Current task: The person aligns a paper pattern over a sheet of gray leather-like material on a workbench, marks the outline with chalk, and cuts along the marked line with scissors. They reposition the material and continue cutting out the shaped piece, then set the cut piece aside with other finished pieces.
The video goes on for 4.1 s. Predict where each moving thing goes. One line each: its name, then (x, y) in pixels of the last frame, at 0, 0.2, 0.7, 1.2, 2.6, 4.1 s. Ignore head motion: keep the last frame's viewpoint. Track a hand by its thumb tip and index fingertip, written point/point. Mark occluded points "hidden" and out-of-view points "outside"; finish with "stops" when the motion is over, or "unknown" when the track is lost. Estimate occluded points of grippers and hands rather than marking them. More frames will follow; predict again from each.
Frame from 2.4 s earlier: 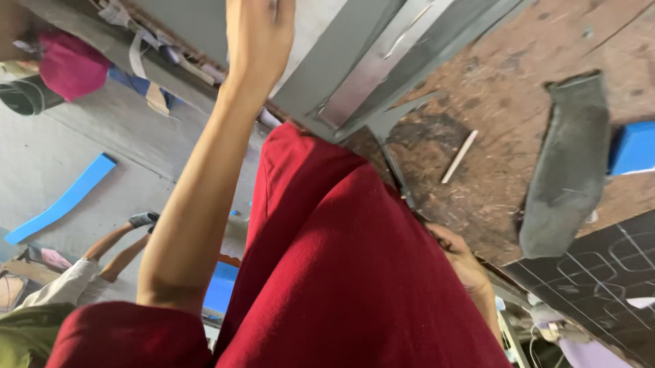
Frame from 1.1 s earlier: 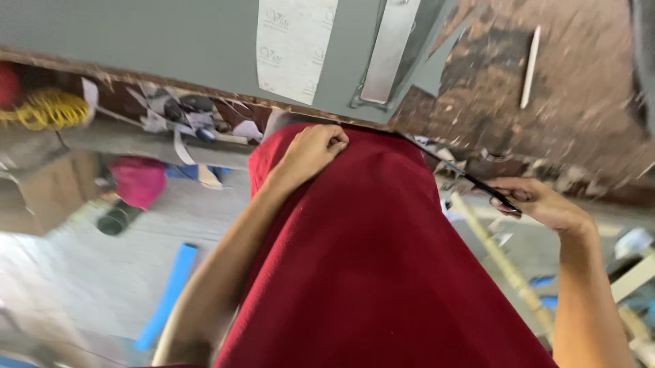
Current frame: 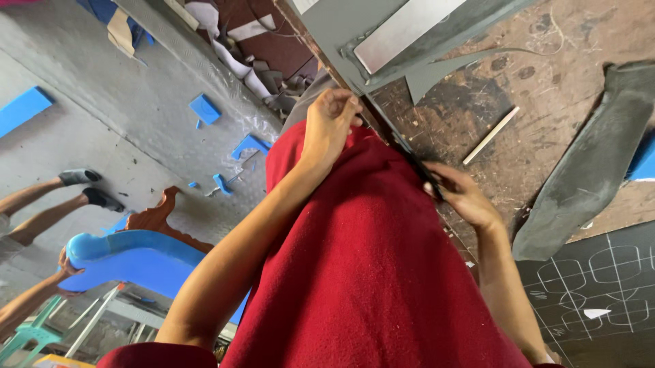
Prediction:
black-handled scissors: (405, 149) (400, 145) (397, 144) (397, 140) (389, 124) (250, 97)
shaped gray leather piece: (445, 36) (446, 35) (438, 34) (438, 27) (387, 70) (387, 70)
left hand: (353, 97)/(352, 98) (355, 93)/(356, 97) (356, 95)/(359, 99) (351, 97)/(355, 102) (333, 115)/(334, 118) (306, 21)/(331, 7)
right hand: (427, 188)/(423, 167) (418, 182)/(414, 160) (418, 183)/(414, 161) (418, 177)/(414, 154) (404, 154)/(398, 138) (208, 129)/(215, 111)

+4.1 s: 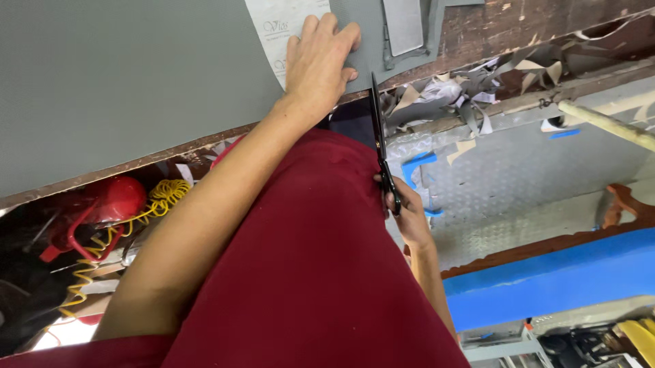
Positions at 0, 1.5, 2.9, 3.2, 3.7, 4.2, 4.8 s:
black-handled scissors: (381, 148) (373, 140) (389, 102) (390, 92) (399, 77) (397, 59) (390, 43)
right hand: (386, 194)/(376, 180) (369, 184)/(365, 169) (393, 155)/(387, 142) (399, 147)/(392, 134) (411, 131)/(403, 119) (413, 116)/(405, 106) (406, 99)/(397, 87)

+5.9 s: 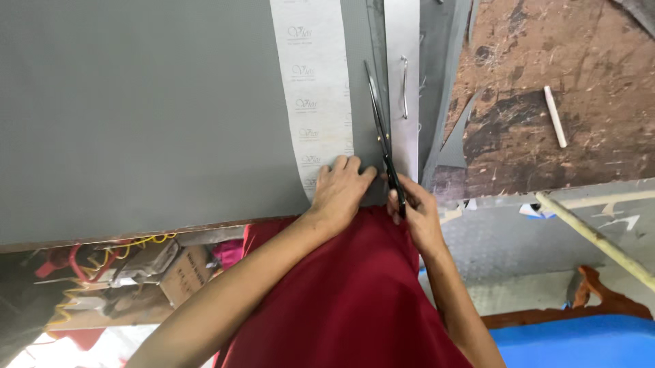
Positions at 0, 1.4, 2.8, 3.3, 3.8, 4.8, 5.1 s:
black-handled scissors: (384, 143) (366, 87) outside outside outside (322, 4) (358, 106)
left hand: (355, 191)/(372, 170) (359, 185)/(358, 181) (365, 193)/(362, 192) (363, 202)/(361, 196) (364, 197)/(359, 192) (361, 187)/(363, 178) (353, 187)/(365, 170)
right hand: (390, 193)/(385, 177) (362, 144)/(360, 130) (313, 16)/(313, 16) outside outside (300, 62)/(297, 55) (354, 168)/(351, 146)

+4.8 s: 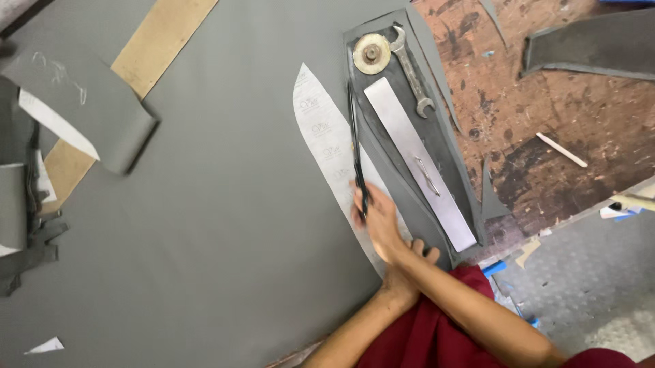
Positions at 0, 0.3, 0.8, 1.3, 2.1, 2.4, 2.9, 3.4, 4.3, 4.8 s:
black-handled scissors: (356, 151) (405, 203) (554, 180) (563, 123) (575, 82) (586, 98) stops
shaped gray leather piece: (425, 138) (425, 138) (425, 138) (425, 138) (425, 138) (433, 155) (447, 158) (496, 196) stops
left hand: (432, 261)/(430, 252) (424, 262)/(428, 244) (440, 239)/(442, 224) (466, 233)/(459, 220) (458, 203)/(443, 177) (461, 206)/(452, 177) (464, 203)/(455, 176) (446, 224)/(438, 210) (467, 248)/(455, 244) (463, 253)/(453, 251)
right hand: (355, 191)/(349, 185) (421, 248)/(411, 231) (550, 199)/(534, 194) (563, 157)/(564, 147) (548, 129)/(549, 107) (471, 155)/(465, 133) (445, 139)/(445, 133) (478, 127)/(482, 121) (505, 187)/(496, 174) (510, 183)/(500, 171)

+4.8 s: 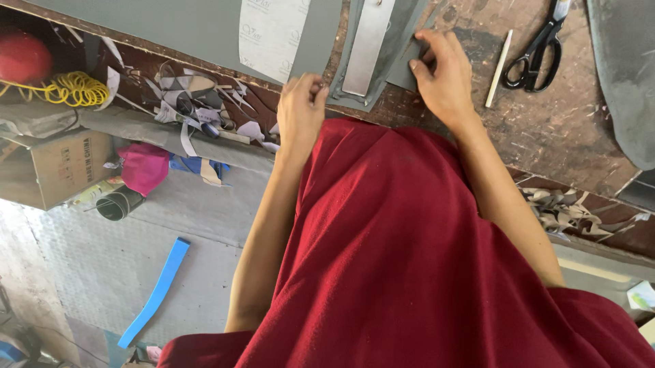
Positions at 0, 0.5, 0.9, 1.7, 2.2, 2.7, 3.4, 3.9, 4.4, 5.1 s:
black-handled scissors: (547, 33) (547, 33) (525, 72) (311, 148) (245, 131) (242, 114) (243, 104) (246, 104) (254, 101) (262, 100)
shaped gray leather piece: (391, 41) (391, 41) (392, 55) (353, 28) outside outside outside outside outside outside
left hand: (324, 89)/(318, 80) (334, 95)/(341, 79) (335, 95)/(347, 90) (322, 98)/(343, 109) (319, 98)/(343, 108) (318, 98)/(341, 106) (321, 95)/(345, 104) stops
right hand: (418, 62)/(424, 34) (519, 79)/(561, 52) (524, 81)/(542, 68) (273, 165)/(278, 152) (203, 145)/(207, 129) (201, 114)/(210, 103) (196, 99)/(210, 93) (198, 98)/(212, 93) (201, 94)/(218, 91) (215, 89)/(229, 87)

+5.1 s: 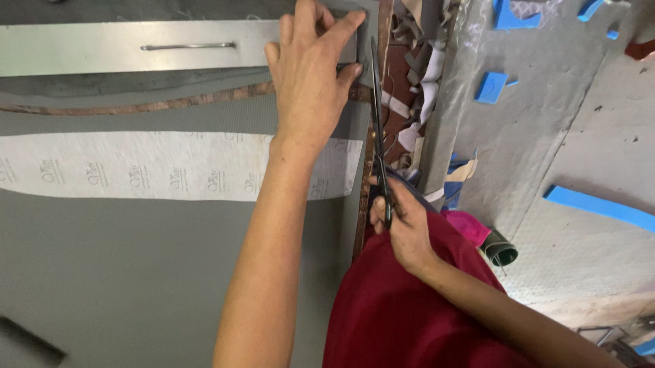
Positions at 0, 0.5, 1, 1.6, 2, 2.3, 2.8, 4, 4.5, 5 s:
black-handled scissors: (379, 141) (377, 122) (372, 111) (479, 164) (488, 123) (451, 122) (467, 95) (453, 97) (441, 87) (424, 79)
shaped gray leather piece: (179, 80) (156, 91) (145, 101) (109, 146) (231, 228) (231, 228) (301, 85) (302, 76) (283, 76) (254, 73)
left hand: (356, 69)/(357, 11) (355, 65)/(357, 4) (353, 69)/(352, 10) (346, 63)/(350, 23) (318, 131)/(317, 115) (309, 137)/(303, 128) (385, 106)/(385, 101) (383, 94)/(389, 96) stops
right hand: (377, 195)/(370, 178) (375, 181)/(366, 166) (369, 170)/(361, 155) (485, 159)/(482, 169) (508, 151)/(482, 154) (502, 148)/(473, 149) (524, 109)/(492, 103) (509, 116)/(482, 106) (499, 108)/(472, 101) (491, 94)/(466, 91)

